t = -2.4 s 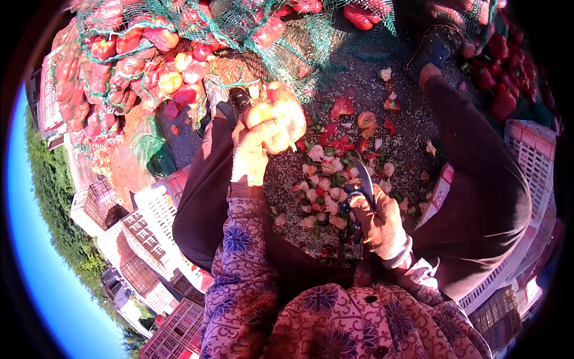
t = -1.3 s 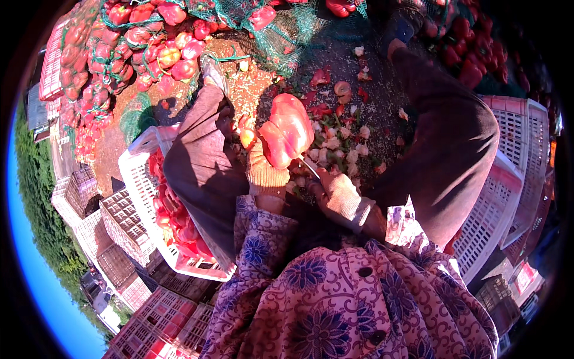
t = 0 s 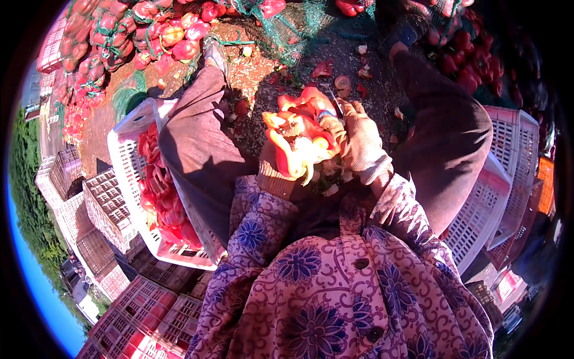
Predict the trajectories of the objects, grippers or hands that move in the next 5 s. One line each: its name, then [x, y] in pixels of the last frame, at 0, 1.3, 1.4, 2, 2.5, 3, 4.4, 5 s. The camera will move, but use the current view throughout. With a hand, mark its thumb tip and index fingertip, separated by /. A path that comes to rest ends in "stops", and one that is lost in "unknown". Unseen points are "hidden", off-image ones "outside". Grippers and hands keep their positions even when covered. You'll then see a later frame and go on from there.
curved knife: [339, 108] [328, 135] [326, 134] [329, 112] [332, 82] [295, 135] [325, 170] [330, 162]
red-orange bell pepper: [301, 133] [319, 131] [317, 132] [307, 119] [257, 113] [263, 122] hidden hidden
left hand: [267, 125]/[290, 115] [322, 153]/[311, 131] [321, 151]/[313, 130] [299, 116]/[303, 113] [248, 111]/[246, 98] [244, 120]/[245, 103] [163, 163]/[161, 156] [182, 155]/[172, 145]
right hand: [323, 122]/[334, 106] [321, 144]/[323, 130] [322, 143]/[325, 127] [327, 114]/[322, 109] [310, 102]/[305, 104] [280, 140]/[277, 129] [316, 190]/[319, 178] [337, 159]/[330, 160]

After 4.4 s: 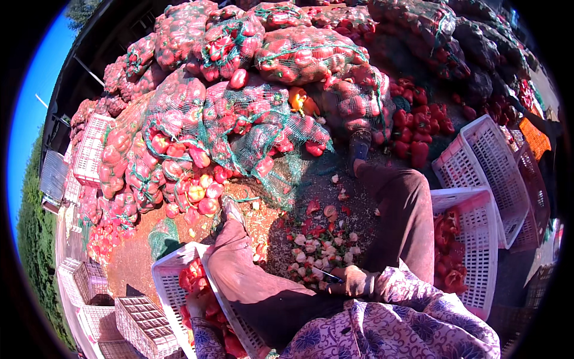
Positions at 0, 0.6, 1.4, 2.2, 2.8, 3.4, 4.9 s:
curved knife: [330, 276] [328, 267] [352, 252] [448, 241] [457, 197] [404, 172] [304, 182]
left hand: [204, 294]/[201, 289] [219, 288]/[210, 280] [223, 274]/[215, 267] [226, 264]/[219, 258] [216, 289]/[210, 284] [240, 236]/[235, 229] [226, 287]/[216, 286]
right hand: [327, 291]/[328, 283] [332, 264]/[327, 266] [349, 265]/[350, 261] [442, 250]/[444, 244] [438, 214]/[438, 204] [381, 193]/[379, 185] [304, 199]/[306, 193]

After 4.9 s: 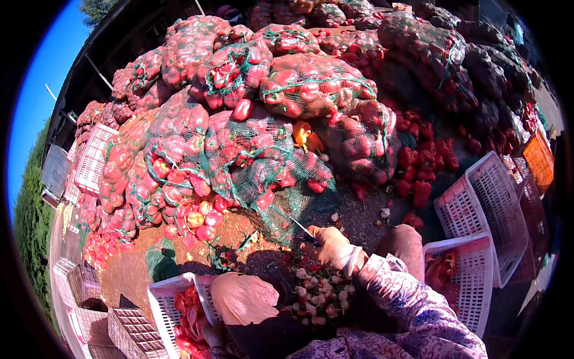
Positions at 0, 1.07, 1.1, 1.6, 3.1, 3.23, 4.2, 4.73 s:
curved knife: [305, 231] [303, 246] [303, 245] [300, 243] [298, 222] [277, 204] [215, 147] [175, 144]
left hand: [221, 316]/[211, 313] [222, 319]/[216, 314] [222, 318]/[215, 314] [220, 319]/[217, 316] [235, 337]/[226, 337] [226, 326]/[216, 325] [160, 158]/[162, 160] [154, 141]/[152, 140]
right hand: [303, 248]/[306, 241] [309, 258]/[309, 245] [310, 257]/[309, 245] [304, 257]/[304, 248] [290, 238]/[293, 237] [266, 220]/[271, 219] [204, 158]/[208, 160] [173, 146]/[174, 142]

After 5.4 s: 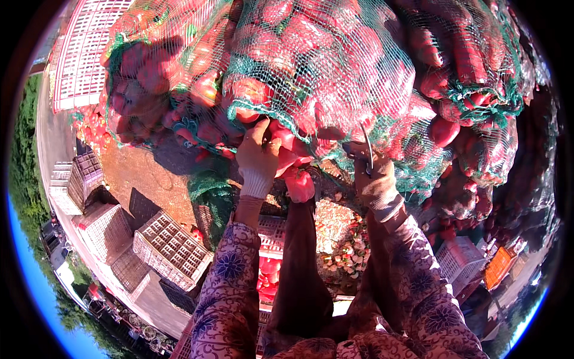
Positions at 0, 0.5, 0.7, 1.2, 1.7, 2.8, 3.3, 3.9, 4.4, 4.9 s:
curved knife: [369, 151] [378, 83] [384, 67] [372, 50] [366, 60] [394, 78] [389, 78] [386, 80] [376, 40] [391, 52]
open green mesh sack of peppers: [318, 72] [305, 67] [314, 73] [309, 69] [317, 75] [313, 83] [311, 73] [318, 41] [323, 35] [337, 49]
left hand: [278, 141]/[265, 121] [247, 101]/[236, 99] [250, 112]/[242, 111] [276, 125]/[265, 129] [295, 103]/[295, 102] [306, 151]/[292, 140] [318, 123]/[313, 109] [303, 114]/[301, 109] [317, 93]/[314, 95] [323, 92]/[321, 88]
right hand: [360, 160]/[350, 147] [371, 89]/[363, 75] [373, 82]/[365, 68] [371, 72]/[362, 63] [372, 77]/[359, 72] [378, 96]/[373, 89] [374, 95]/[367, 85] [379, 97]/[371, 85] [379, 49]/[368, 30] [394, 68]/[381, 57]

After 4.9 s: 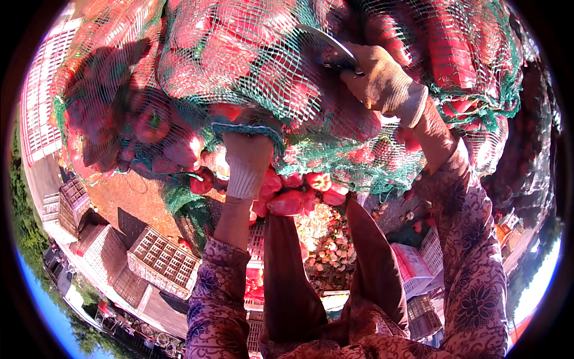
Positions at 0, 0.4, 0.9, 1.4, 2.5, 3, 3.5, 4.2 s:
curved knife: [339, 48] [383, 85] [334, 99] [423, 141] [418, 275] [427, 286] [463, 257] [463, 251]
open green mesh sack of peppers: [260, 63] [263, 58] [251, 35] [255, 27] [450, 76] stops
knotted mesh sack of red peppers: [444, 54] [444, 54] [444, 54] [444, 54] [452, 15] [439, 12] [426, 4] [426, 4]
left hand: [261, 111]/[260, 106] [269, 109]/[267, 103] [286, 131]/[284, 118] [281, 195]/[276, 190] [450, 68]/[452, 94] [456, 89]/[441, 94] [463, 168]/[457, 170] [467, 149]/[459, 159]
right hand: [345, 69]/[326, 57] [380, 103]/[376, 77] [331, 122]/[324, 113] [400, 163]/[396, 142] [415, 288]/[414, 279] [423, 298]/[420, 291] [456, 269]/[457, 262] [458, 259]/[460, 254]

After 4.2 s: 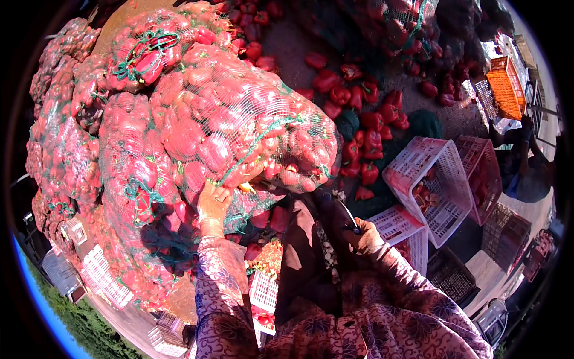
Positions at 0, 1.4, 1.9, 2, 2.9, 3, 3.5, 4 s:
curved knife: [351, 218] [315, 192] [224, 164] [210, 147] [154, 67] [149, 67] [152, 76] hidden
mesh sack of red peppers laced with green cord: [161, 47] [161, 47] [161, 47] [161, 47] [161, 47] [142, 56] [146, 64] [145, 55]
left hand: [207, 182]/[216, 188] [254, 243]/[259, 246] [188, 222]/[182, 222] [176, 213]/[169, 215] [146, 169]/[147, 176] [146, 175]/[147, 182] [145, 178]/[151, 190] [147, 177]/[155, 192]
right hand: [344, 234]/[343, 227] [316, 213]/[313, 208] [227, 186]/[225, 182] [215, 174]/[213, 170] [156, 64]/[158, 65] [153, 63]/[153, 62] [155, 62]/[153, 63] [147, 69]/[150, 69]

